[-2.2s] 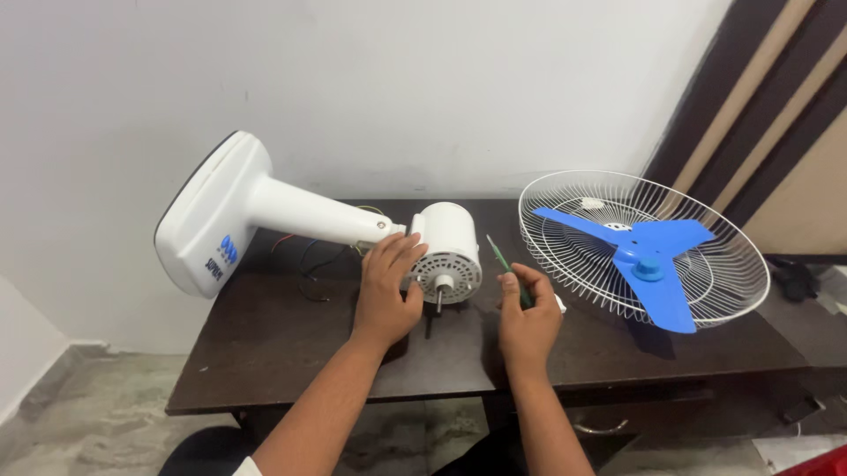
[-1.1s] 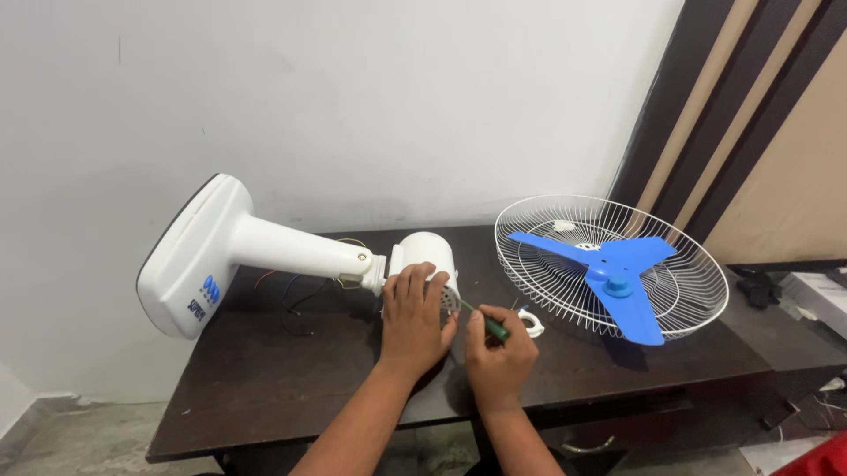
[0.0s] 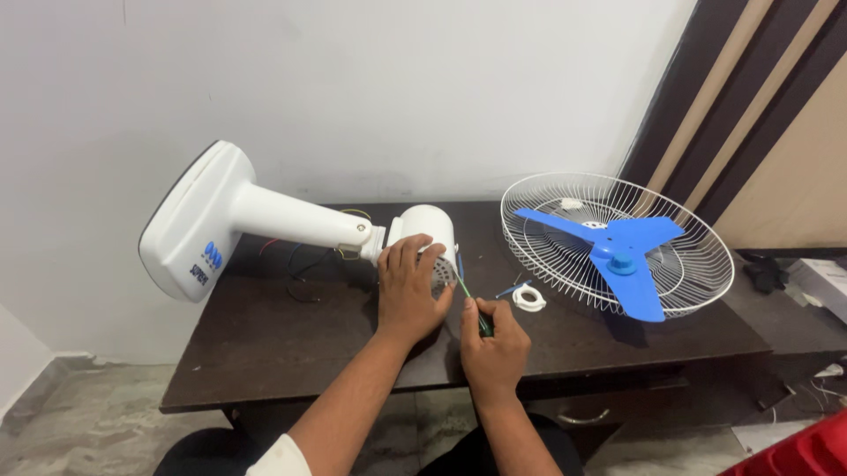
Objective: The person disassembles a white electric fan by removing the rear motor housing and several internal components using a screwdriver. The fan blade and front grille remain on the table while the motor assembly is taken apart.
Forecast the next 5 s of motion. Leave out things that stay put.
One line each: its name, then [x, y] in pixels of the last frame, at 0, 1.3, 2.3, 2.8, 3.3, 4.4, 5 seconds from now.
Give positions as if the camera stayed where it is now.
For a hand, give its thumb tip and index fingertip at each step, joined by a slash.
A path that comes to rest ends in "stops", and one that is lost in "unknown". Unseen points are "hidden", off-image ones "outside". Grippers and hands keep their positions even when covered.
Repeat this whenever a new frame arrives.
white fan stand with motor: [286, 218] [286, 218] [314, 197] stops
green screwdriver: [475, 308] [480, 287] [485, 276] [481, 276] [468, 286] [479, 303] [473, 299]
round white perforated motor cover: [438, 271] [455, 263] [452, 265] [442, 270] [432, 264] [437, 269] [441, 264]
white cylindrical motor housing: [425, 226] [425, 226] [446, 217] stops
left hand: [451, 285]/[441, 250] [463, 280]/[464, 240] [443, 277]/[458, 243] [438, 289]/[446, 243] [393, 270]/[388, 245] [407, 278]/[408, 259] [413, 267]/[411, 258]
right hand: [468, 301]/[476, 307] [481, 292]/[482, 304] [496, 288]/[488, 277] [475, 276]/[478, 272] [477, 296]/[476, 291] [472, 303]/[483, 298] [469, 300]/[482, 299]

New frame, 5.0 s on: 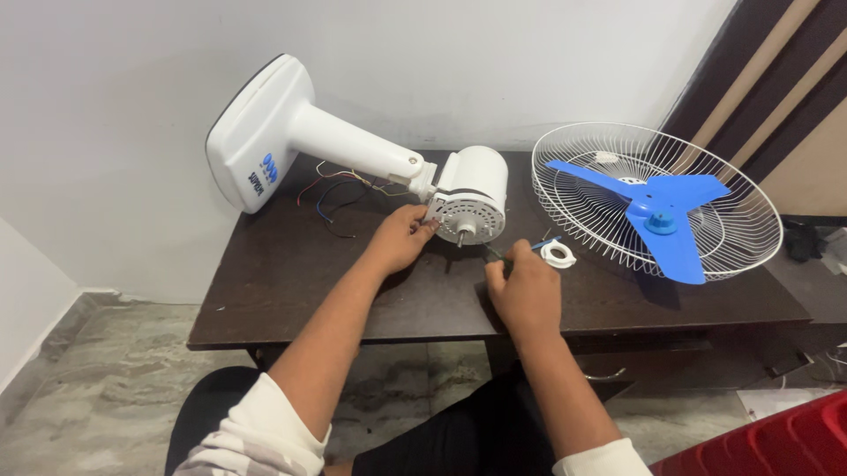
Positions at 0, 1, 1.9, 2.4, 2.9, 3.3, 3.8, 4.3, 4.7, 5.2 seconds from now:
green screwdriver: [500, 259] [505, 247] [503, 291] [507, 290] [514, 296] [519, 297] [542, 278] [575, 260] [570, 263] [564, 266]
round white perforated motor cover: [467, 222] [465, 213] [466, 213] [466, 218] [466, 226] [470, 230] [503, 221] [595, 184] [591, 203] [583, 222]
left hand: [438, 224]/[436, 215] [433, 222]/[435, 221] [440, 221]/[440, 212] [439, 210]/[441, 220] [428, 199]/[438, 227] [427, 197]/[431, 229] [419, 193]/[438, 228] [420, 196]/[436, 230] [424, 197]/[435, 231] [409, 192]/[405, 205]
right hand: [497, 261]/[510, 260] [508, 247]/[515, 245] [497, 233]/[503, 226] [498, 227]/[506, 233] [496, 229]/[502, 239] [497, 231]/[499, 243] [532, 221]/[520, 224] [589, 218]/[586, 215] [600, 218]/[589, 215] [578, 216]/[565, 228]

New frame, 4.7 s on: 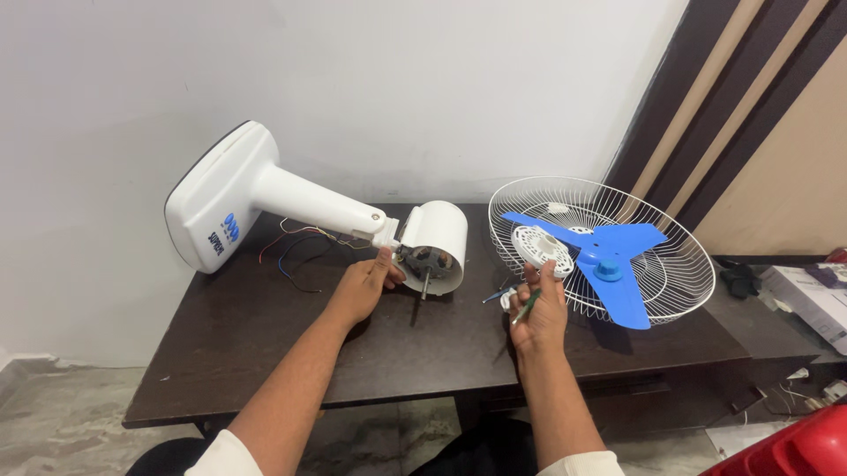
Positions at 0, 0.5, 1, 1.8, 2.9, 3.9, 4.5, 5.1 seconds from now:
white fan stand with motor: [303, 201] [305, 201] [304, 199] [298, 200] [270, 205] [217, 193] [268, 177] [301, 175]
green screwdriver: [527, 308] [521, 312] [475, 350] hidden [467, 314] stops
round white perforated motor cover: [543, 250] [537, 268] stops
white cylindrical motor housing: [435, 231] [435, 231] [435, 231] [431, 230] [418, 231] [364, 256] [367, 277] [367, 291]
left hand: [386, 248]/[399, 280] [372, 243]/[369, 255] [384, 256]/[357, 233] [355, 238]/[358, 227] [342, 218]/[353, 217] [250, 206]/[292, 210] [268, 200]/[319, 209] [292, 197]/[341, 217]
right hand: [552, 264]/[542, 260] [532, 262]/[521, 274] [474, 278]/[478, 279] [429, 229]/[479, 232] [410, 258]/[454, 235] [423, 252]/[414, 250] [414, 285]/[408, 231] [394, 342]/[417, 232]

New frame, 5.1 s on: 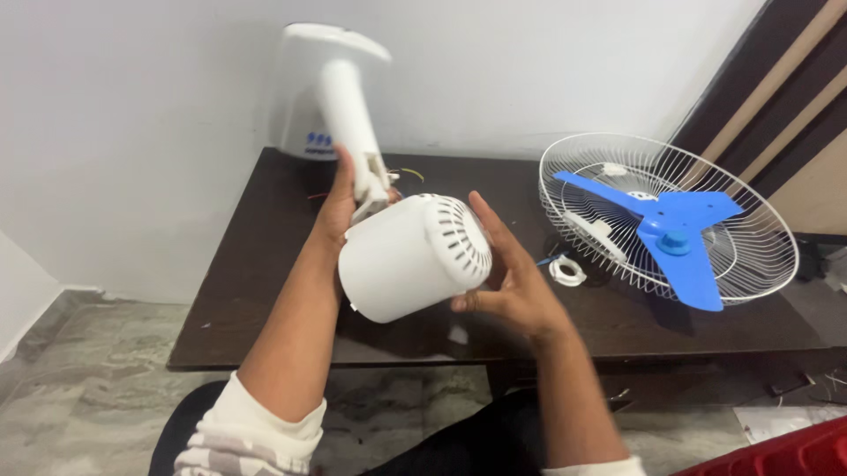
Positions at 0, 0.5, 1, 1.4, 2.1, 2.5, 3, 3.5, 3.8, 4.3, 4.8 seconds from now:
white fan stand with motor: [349, 122] [381, 137] [381, 135] [371, 120] [338, 130] [315, 143] [305, 145] [316, 171] [309, 158] [302, 146] [323, 131]
white cylindrical motor housing: [414, 257] [422, 272] [438, 276] [537, 272] [669, 205] [661, 212] [671, 218] [664, 231] stops
left hand: [335, 147]/[385, 173] [366, 154]/[406, 190] [367, 156]/[412, 181] [362, 152]/[410, 173] [370, 161]/[407, 179] [362, 168]/[394, 178] [358, 165]/[384, 169] [354, 166]/[383, 171] [349, 161]/[381, 168] [356, 170]/[382, 179] [357, 166]/[391, 182]
right hand: [444, 316]/[474, 195] [459, 332]/[465, 220] [468, 342]/[484, 227] [560, 341]/[603, 228] [633, 236]/[751, 206] [631, 237]/[735, 210] [648, 237]/[759, 219] outside outside [517, 348]/[532, 328] [537, 302]/[542, 300]

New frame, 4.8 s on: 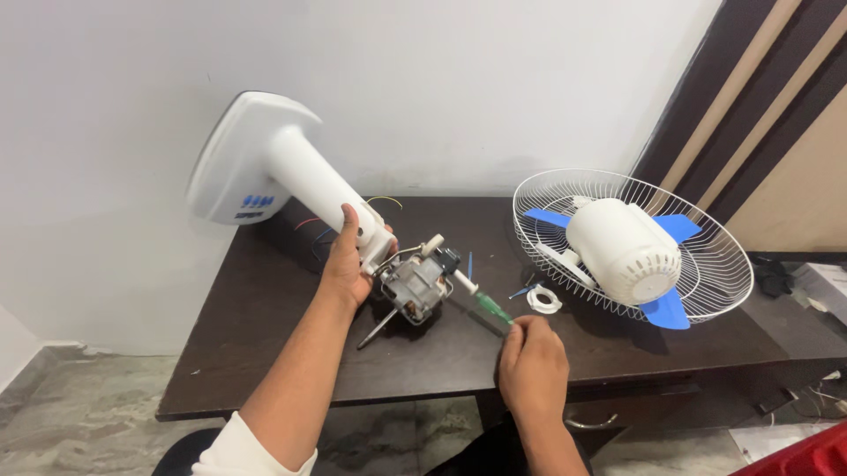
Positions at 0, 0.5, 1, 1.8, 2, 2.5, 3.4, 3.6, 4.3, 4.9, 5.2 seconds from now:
white fan stand with motor: [310, 178] [382, 182] [388, 186] [375, 209] [380, 210] [384, 203] [369, 212] [366, 211] [357, 212] stops
green screwdriver: [496, 311] [522, 301] [527, 327] [530, 312] [535, 310] [498, 325] [443, 283] [442, 279] [453, 307] stops
left hand: [342, 208]/[374, 221] [374, 213]/[409, 236] [387, 213]/[414, 237] [390, 238]/[385, 255] [397, 238]/[373, 246] [449, 325]/[443, 272] [413, 297]/[411, 262] [413, 295]/[410, 263] [415, 289]/[408, 248] stops
right hand: [514, 328]/[520, 326] [521, 339]/[514, 315] [514, 339]/[517, 318] [496, 346]/[518, 302] [500, 338]/[527, 301] [492, 318]/[502, 290] [439, 294]/[437, 265] [440, 287]/[445, 271] [447, 298]/[448, 293] stops

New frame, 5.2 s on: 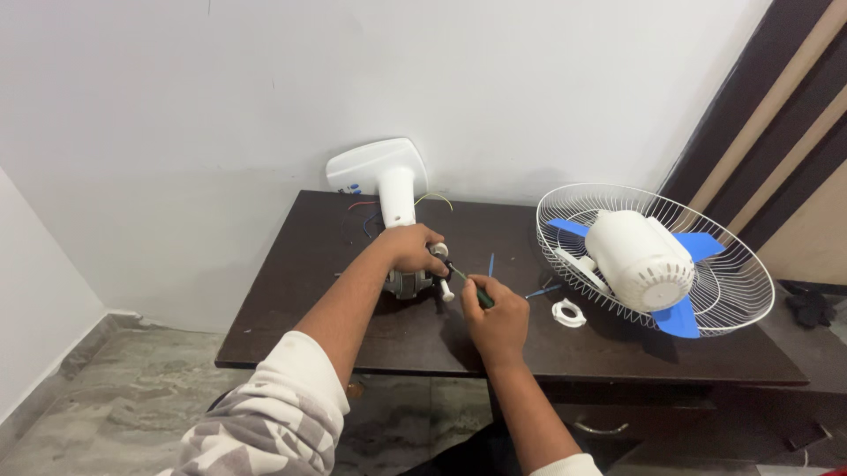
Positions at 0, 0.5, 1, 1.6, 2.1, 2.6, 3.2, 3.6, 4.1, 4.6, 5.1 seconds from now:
left hand: [442, 276]/[437, 239] [441, 275]/[437, 246] [443, 273]/[437, 237] [443, 273]/[440, 238] [441, 273]/[440, 245] [441, 269]/[441, 242] [439, 270]/[439, 248] [436, 272]/[437, 250] [429, 263]/[438, 244] stops
right hand: [469, 281]/[471, 277] [460, 282]/[468, 269] [460, 282]/[467, 274] [465, 279]/[473, 283] [458, 279]/[465, 278] [461, 288]/[466, 278] [449, 264]/[456, 267] stops

